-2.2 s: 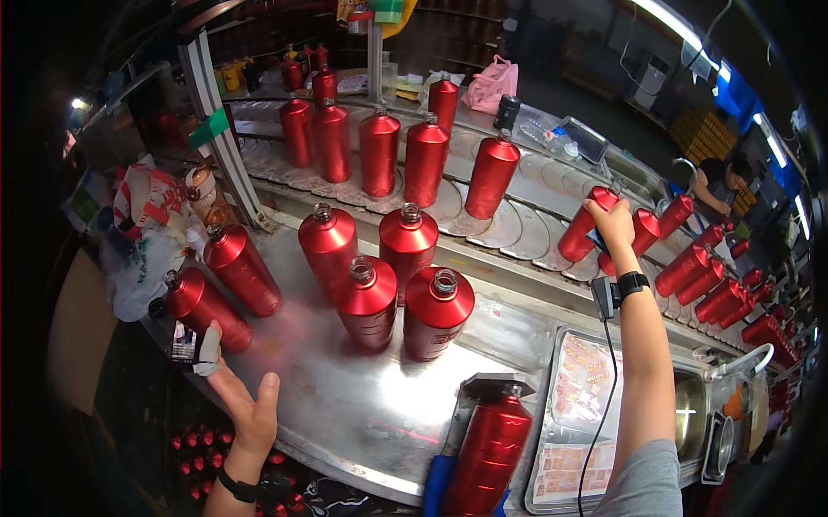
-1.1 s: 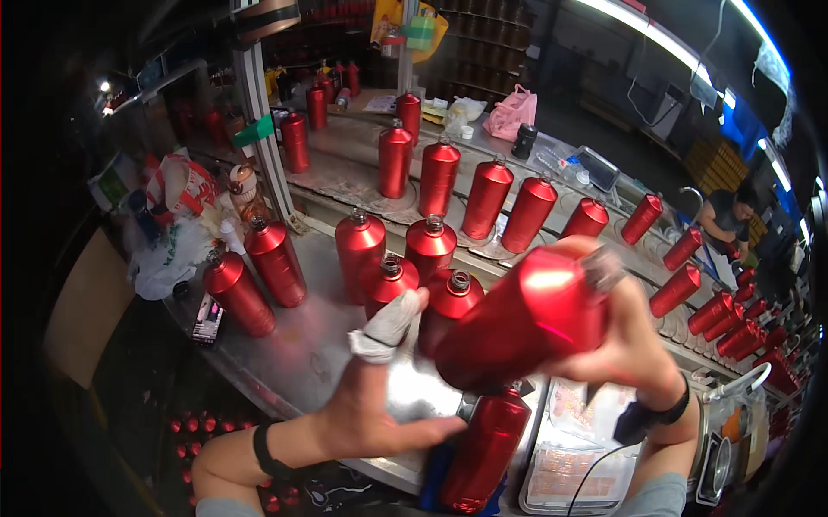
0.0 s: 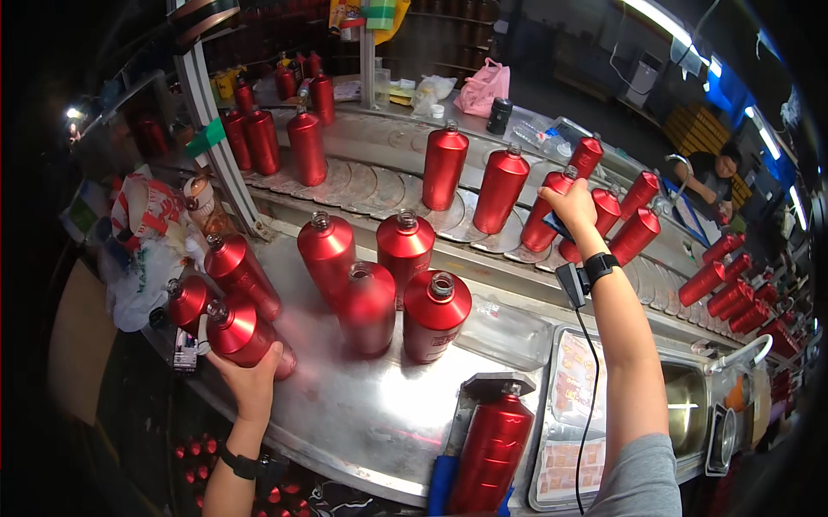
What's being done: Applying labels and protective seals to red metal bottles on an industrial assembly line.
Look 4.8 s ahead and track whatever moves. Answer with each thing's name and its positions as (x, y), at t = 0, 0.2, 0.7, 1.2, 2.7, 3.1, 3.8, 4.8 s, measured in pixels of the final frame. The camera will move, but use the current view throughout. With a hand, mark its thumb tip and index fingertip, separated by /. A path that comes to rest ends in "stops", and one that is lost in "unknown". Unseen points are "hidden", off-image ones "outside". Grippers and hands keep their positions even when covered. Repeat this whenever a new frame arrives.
small blue squeegee: (556, 225) (572, 232) (583, 236) (586, 234) (615, 237) (546, 220) (602, 237) (584, 448)
left hand: (270, 344)/(218, 326) (269, 344)/(218, 328) (267, 352)/(217, 330) (269, 354)/(218, 333) (267, 352)/(220, 330) (265, 341)/(208, 320) (269, 363)/(210, 337) (397, 444)/(399, 427)
right hand: (543, 191)/(576, 188) (558, 197)/(590, 195) (579, 194)/(614, 172) (578, 197)/(611, 200) (614, 197)/(650, 186) (528, 183)/(564, 178) (587, 202)/(620, 196) (573, 407)/(572, 392)

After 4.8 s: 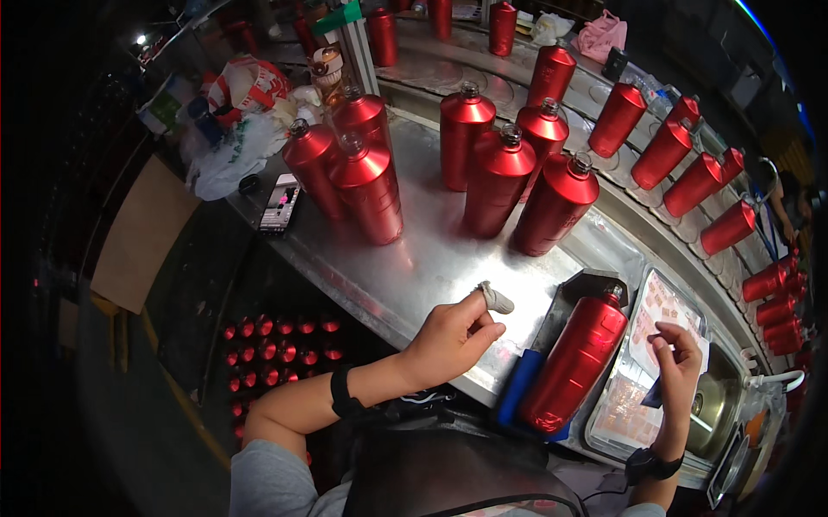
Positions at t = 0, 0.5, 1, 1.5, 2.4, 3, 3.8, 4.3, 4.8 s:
red metal bottle: (574, 361) (574, 361) (575, 360) (570, 357) (569, 357) (569, 357) (567, 353) stops
gold-lettered decal label: hidden hidden hidden (699, 338) (695, 342) (696, 349) (704, 384) (669, 337) (636, 322)
small blue squeegee: (655, 392) (599, 422) (625, 424) (644, 425) (666, 398) (690, 384) (703, 409) (682, 402) (660, 374)
left hand: (497, 326)/(504, 308) (509, 336)/(509, 333) (574, 358)/(557, 293) (565, 363)/(552, 299) (564, 367)/(552, 298) (567, 365)/(552, 298) (567, 356)/(551, 297) (570, 351)/(551, 293) (561, 289)/(553, 275)
right hand: (658, 342)/(659, 328) (599, 378)/(610, 350) (581, 402)/(610, 355) (653, 389)/(662, 372) (677, 370)/(682, 361) (704, 358)/(704, 362) (722, 381)/(722, 386) (665, 364)/(673, 357) (634, 378)/(636, 368)

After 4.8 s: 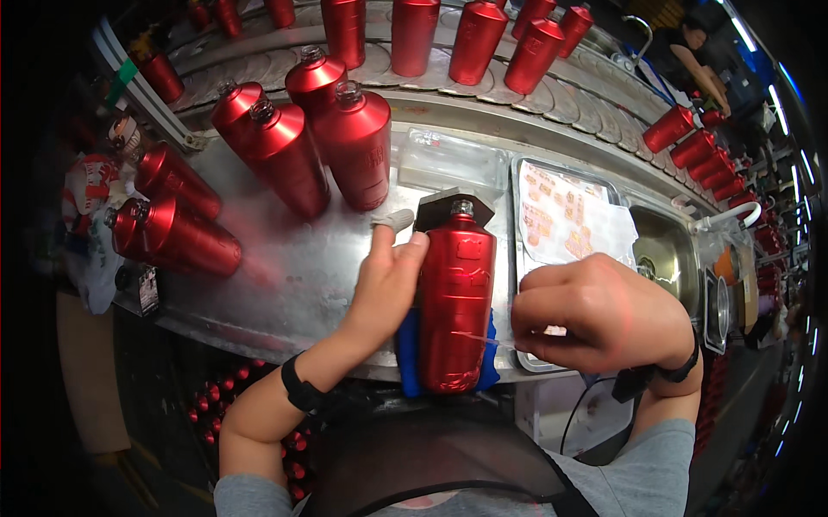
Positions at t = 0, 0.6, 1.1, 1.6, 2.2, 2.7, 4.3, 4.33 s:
gold-lettered decal label: (485, 339) (439, 270) (450, 275) (433, 273) (459, 270) (469, 271) (451, 266) (451, 266)
small blue squeegee: (582, 309) (530, 279) (538, 273) (508, 298) (503, 329) (509, 330) (493, 300) (493, 300)
left hand: (423, 241)/(414, 223) (456, 294)/(419, 240) (466, 286)/(428, 239) (453, 295)/(423, 249) (450, 296)/(422, 243) unknown
right hand: (540, 343)/(539, 331) (475, 254)/(477, 233) (487, 246)/(497, 236) (469, 304)/(473, 236) (481, 290)/(497, 239) (481, 285)/(502, 234) (460, 243)/(478, 220) (459, 242)/(478, 220)

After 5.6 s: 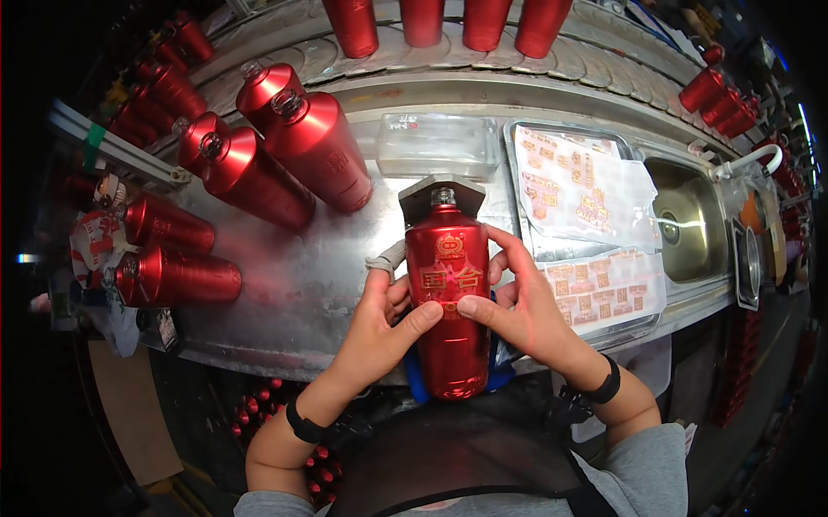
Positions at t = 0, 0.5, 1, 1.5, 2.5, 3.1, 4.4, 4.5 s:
red metal bottle: (450, 302) (451, 305) (452, 305) (452, 305) (469, 302) (461, 301) (451, 304) (451, 304)
gold-lettered decal label: (450, 275) (451, 276) (450, 277) (449, 279) (478, 267) (474, 263) (463, 271) (464, 271)
left hand: (440, 306)/(413, 246) (443, 312)/(412, 250) (443, 306)/(415, 248) (452, 315)/(419, 260) (468, 299)/(437, 258) (464, 290)/(432, 244) (438, 271)/(423, 240) (439, 272)/(423, 240)
right hand: (462, 308)/(486, 234) (469, 301)/(486, 233) (483, 266)/(478, 234) (473, 282)/(482, 235) (487, 300)/(503, 235) (497, 273)/(497, 237) (490, 260)/(480, 237) (489, 262)/(479, 237)

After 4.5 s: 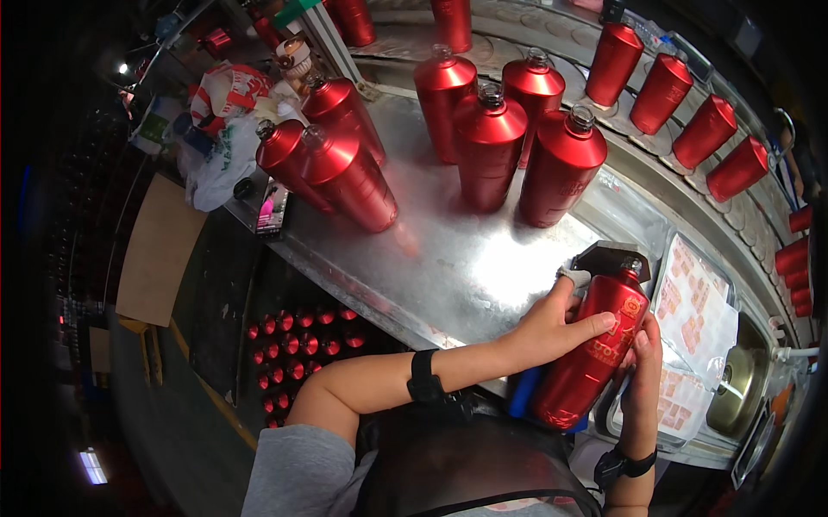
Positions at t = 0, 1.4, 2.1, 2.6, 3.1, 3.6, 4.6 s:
left hand: (609, 321)/(593, 289) (608, 301)/(597, 268) (623, 296)/(601, 277) (613, 296)/(601, 260) (622, 307)/(604, 262) (625, 300)/(606, 269) (633, 313)/(598, 263)
right hand: (639, 333)/(630, 310) (630, 321)/(639, 292) (627, 304)/(635, 285) (641, 305)/(632, 292) (629, 311)/(636, 290) (633, 306)/(633, 288) unknown

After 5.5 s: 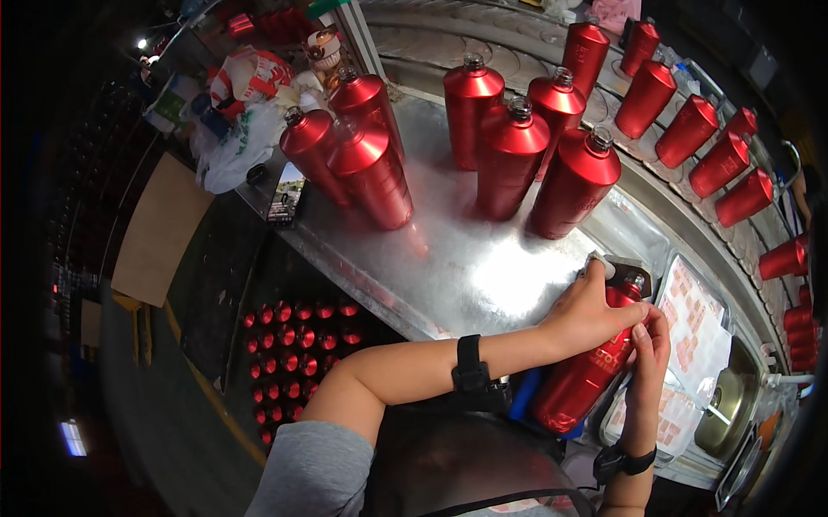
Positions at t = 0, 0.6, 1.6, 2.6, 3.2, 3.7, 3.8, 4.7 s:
small blue squeegee: hidden hidden hidden (616, 393) (613, 396) (611, 393) (611, 393) (606, 412)
left hand: (639, 308)/(600, 271) (626, 301)/(593, 265) (627, 309)/(596, 271) (606, 321)/(592, 302) (618, 336)/(599, 298) (607, 323)/(598, 301) (606, 324)/(600, 300) (597, 352)/(585, 319)
right hand: (638, 324)/(640, 303) (639, 307)/(635, 296) (639, 312)/(635, 303) (632, 334)/(635, 311) (624, 342)/(638, 312) (619, 334)/(646, 307) (618, 334)/(646, 305) (610, 366)/(641, 324)

